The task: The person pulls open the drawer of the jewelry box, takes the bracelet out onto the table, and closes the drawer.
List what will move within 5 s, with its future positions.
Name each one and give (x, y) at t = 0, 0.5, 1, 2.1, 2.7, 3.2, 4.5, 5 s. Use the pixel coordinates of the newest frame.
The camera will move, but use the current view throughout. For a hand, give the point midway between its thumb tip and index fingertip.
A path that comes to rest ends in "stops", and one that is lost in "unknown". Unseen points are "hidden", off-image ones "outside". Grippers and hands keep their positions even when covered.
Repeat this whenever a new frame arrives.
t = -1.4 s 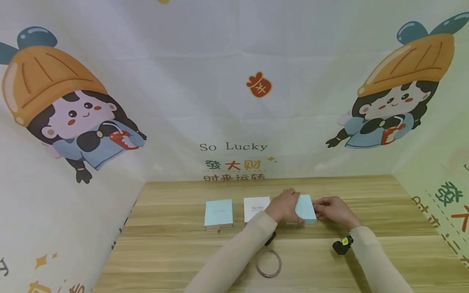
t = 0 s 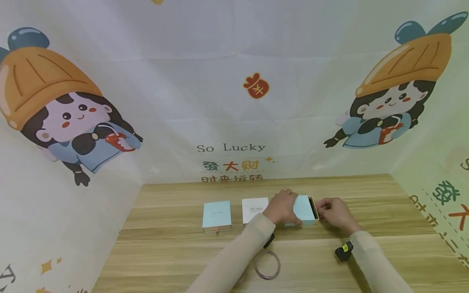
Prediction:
right hand: (306, 205) (311, 205) (316, 204) (320, 204) (324, 204) (325, 204) (319, 196) (311, 199)

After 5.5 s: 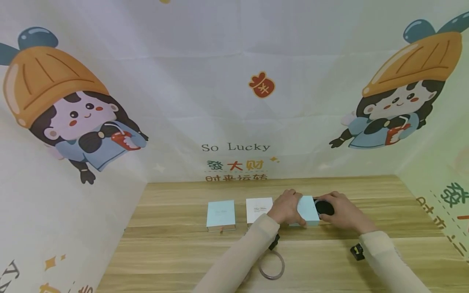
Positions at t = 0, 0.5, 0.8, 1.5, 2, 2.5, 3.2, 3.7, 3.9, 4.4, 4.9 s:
pale translucent bangle bracelet: (325, 208) (324, 207) (324, 207) (326, 206) (331, 207) (327, 220) (314, 254) (313, 258) stops
right hand: (306, 203) (305, 203) (305, 204) (307, 202) (311, 201) (306, 213) (298, 247) (294, 252) (294, 252) (300, 240) (308, 217)

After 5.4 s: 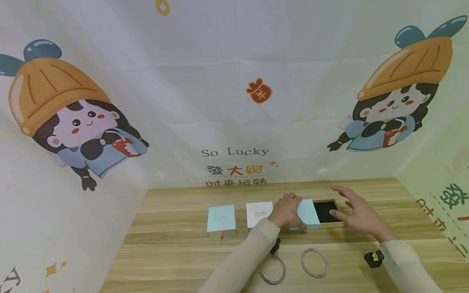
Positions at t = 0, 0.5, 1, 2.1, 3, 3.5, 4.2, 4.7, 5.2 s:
left hand: (294, 209) (295, 209) (294, 209) (295, 209) (295, 209) (295, 209) (296, 208) (289, 205) (286, 212)
right hand: (318, 195) (327, 191) (327, 201) (327, 206) (317, 208) (305, 208) (305, 204) (300, 196) (297, 201)

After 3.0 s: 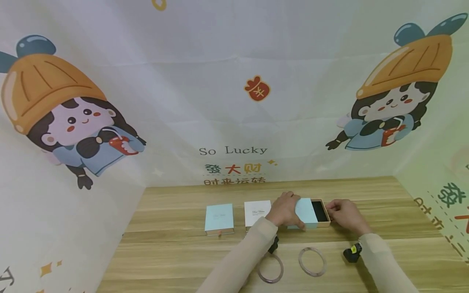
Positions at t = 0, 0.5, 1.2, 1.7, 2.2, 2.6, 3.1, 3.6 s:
left hand: (293, 208) (293, 208) (294, 207) (287, 204) (284, 211) (284, 211) (282, 203) (282, 200)
right hand: (315, 206) (304, 207) (303, 203) (298, 195) (295, 200) (298, 203) (305, 209) (308, 215)

